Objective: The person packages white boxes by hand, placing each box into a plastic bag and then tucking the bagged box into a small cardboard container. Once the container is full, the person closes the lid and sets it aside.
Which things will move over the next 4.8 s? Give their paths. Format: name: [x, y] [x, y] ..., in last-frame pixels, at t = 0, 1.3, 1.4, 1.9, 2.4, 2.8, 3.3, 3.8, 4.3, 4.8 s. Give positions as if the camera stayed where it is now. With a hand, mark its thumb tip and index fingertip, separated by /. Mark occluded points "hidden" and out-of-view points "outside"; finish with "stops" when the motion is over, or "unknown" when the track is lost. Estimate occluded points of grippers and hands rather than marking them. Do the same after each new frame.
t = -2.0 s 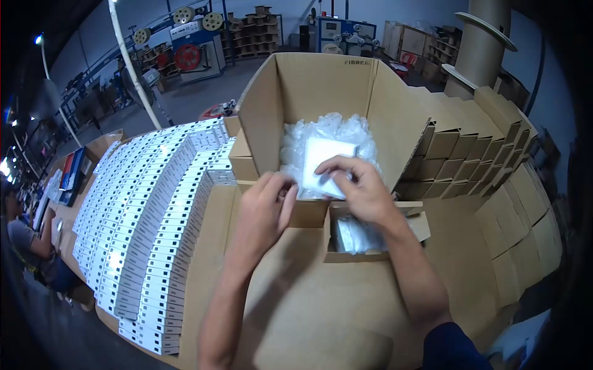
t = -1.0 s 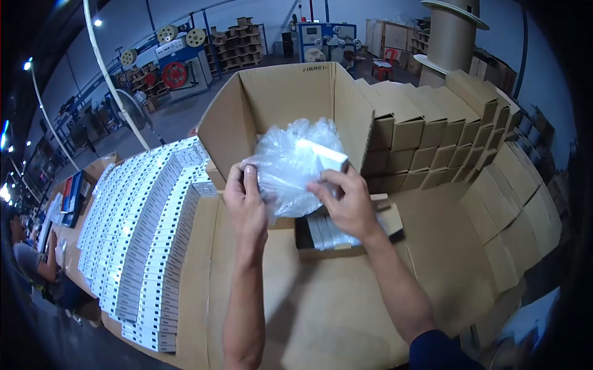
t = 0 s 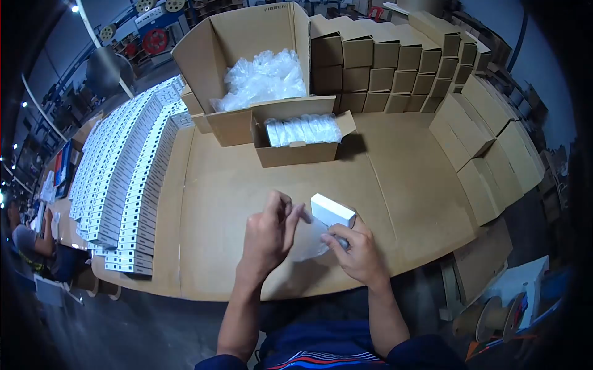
small white box with logo: [332, 215] [362, 219] [367, 207] [331, 209] [331, 203] [311, 229] [314, 232] [304, 237] [302, 238] [307, 242]
clear plastic bag: [309, 238] [305, 250] [309, 253] [314, 257] [312, 255] [309, 263] [305, 253] [303, 261] [301, 257] [304, 241]
left hand: [297, 207]/[286, 211] [311, 261]/[299, 244] [314, 265]/[301, 247] [321, 275]/[290, 241] [318, 271]/[304, 259] [310, 268]/[306, 256] [311, 262]/[279, 238] [278, 244]/[282, 234] [276, 244]/[278, 240] [280, 243]/[277, 237]
right hand: [322, 241]/[328, 236] [368, 228]/[365, 213] [378, 217]/[389, 195] [347, 217]/[368, 198] [346, 212]/[365, 196] [323, 228]/[337, 213] [321, 220]/[328, 211] [321, 233]/[318, 203] [329, 238]/[324, 231] [333, 232]/[327, 229]

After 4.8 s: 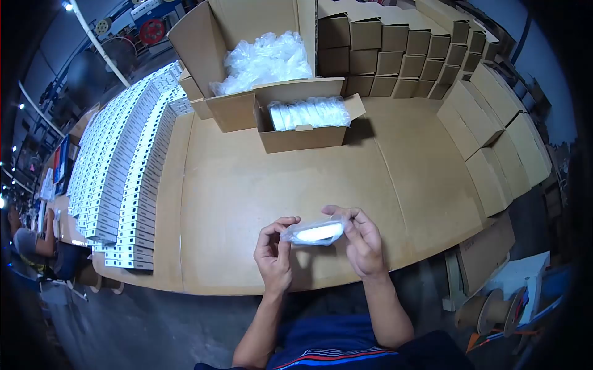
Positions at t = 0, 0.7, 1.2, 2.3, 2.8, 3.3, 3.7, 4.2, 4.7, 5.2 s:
small white box with logo: [317, 233] [320, 236] [319, 235] [317, 235] [298, 180] [262, 105] [264, 109] [276, 116] stops
clear plastic bag: [314, 232] [313, 236] [316, 234] [313, 235] [296, 180] [261, 106] [264, 109] [276, 116] stops
left hand: [288, 234]/[284, 228] [306, 238]/[297, 216] [292, 229]/[300, 230] [309, 243]/[308, 231] [272, 187]/[267, 168] [259, 149]/[252, 124] [250, 150]/[250, 126] [235, 149]/[234, 132] [155, 89]/[153, 79] [155, 91]/[155, 86]
right hand: [346, 222]/[339, 219] [327, 244]/[329, 230] [344, 221]/[336, 223] [327, 241]/[328, 227] [312, 185]/[318, 176] [260, 110]/[263, 100] [258, 117]/[262, 110] [265, 156]/[266, 131] [178, 118]/[171, 99] [171, 109]/[170, 90]

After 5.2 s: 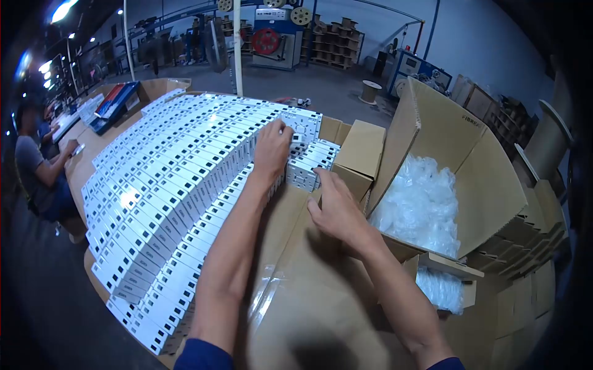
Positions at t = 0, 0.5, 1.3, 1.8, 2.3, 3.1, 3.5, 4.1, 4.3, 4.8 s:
small white box with logo: [293, 139] [342, 222] [476, 181] [487, 291] outside outside outside outside outside outside
clear plastic bag: hidden hidden [414, 173] [468, 318] outside outside outside outside outside outside
left hand: [286, 140]/[289, 134] [334, 268]/[333, 260] [416, 151]/[408, 146] [463, 328]/[464, 325] outside outside outside outside outside outside
right hand: [312, 200]/[320, 169] [337, 236]/[328, 224] [466, 193]/[465, 176] [466, 324]/[470, 299] outside outside outside outside outside outside

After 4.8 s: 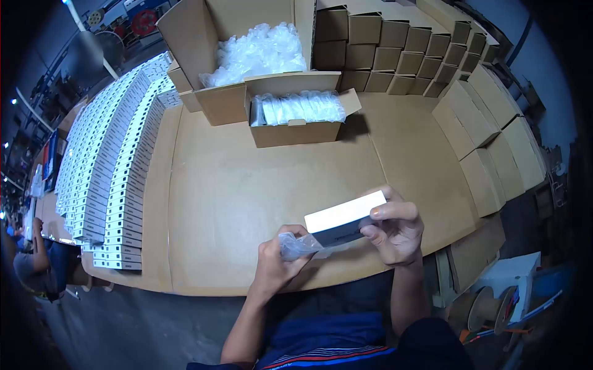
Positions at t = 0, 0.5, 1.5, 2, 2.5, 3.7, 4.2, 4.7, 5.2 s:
small white box with logo: [346, 219] [321, 195] [305, 222] [306, 230] [313, 231] [308, 240] [290, 200] [261, 97] [262, 102]
clear plastic bag: [304, 245] [311, 241] [307, 243] [305, 235] [309, 229] [304, 241] [285, 200] [261, 97] [262, 102]
left hand: [313, 249]/[305, 233] [316, 248]/[300, 225] [283, 228]/[295, 222] [274, 226]/[279, 208] [300, 234]/[295, 210] [298, 245]/[298, 232] [274, 207]/[272, 189] [273, 143]/[250, 102] [268, 134]/[252, 107]
right hand: [356, 230]/[369, 213] [338, 212]/[328, 206] [324, 204]/[323, 192] [335, 223]/[333, 217] [323, 234]/[327, 214] [318, 249]/[317, 228] [302, 200]/[308, 189] [259, 103]/[261, 87] [257, 118]/[262, 105]

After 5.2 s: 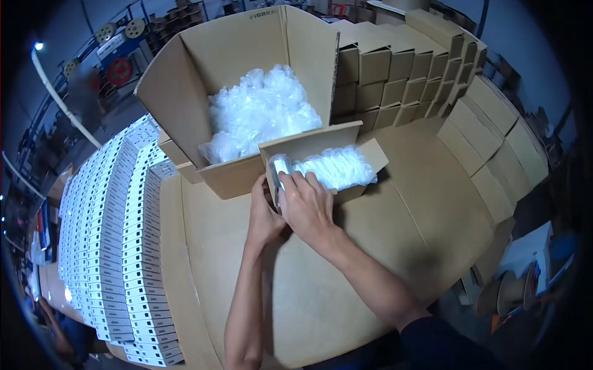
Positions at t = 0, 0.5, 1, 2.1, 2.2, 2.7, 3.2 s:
small white box with logo: [281, 172] [288, 184] [292, 187] [317, 275] [315, 273] [325, 279] [338, 267]
clear plastic bag: [281, 172] [288, 184] [292, 187] [317, 275] [315, 273] [325, 279] [338, 267]
small lidded cardboard container: [322, 169] [326, 173] [334, 176] [373, 260] [370, 257] [369, 262] [367, 257]
left hand: [294, 206]/[268, 176] [303, 208]/[270, 177] [298, 191]/[277, 176] [308, 260]/[306, 257] [310, 242]/[306, 251] [351, 284]/[299, 246] [365, 284]/[326, 233]
right hand: [283, 196]/[285, 179] [290, 228]/[294, 193] [376, 159]/[373, 175] [396, 277]/[402, 229] [394, 277]/[402, 225] [390, 285]/[403, 221] [384, 279]/[398, 222]

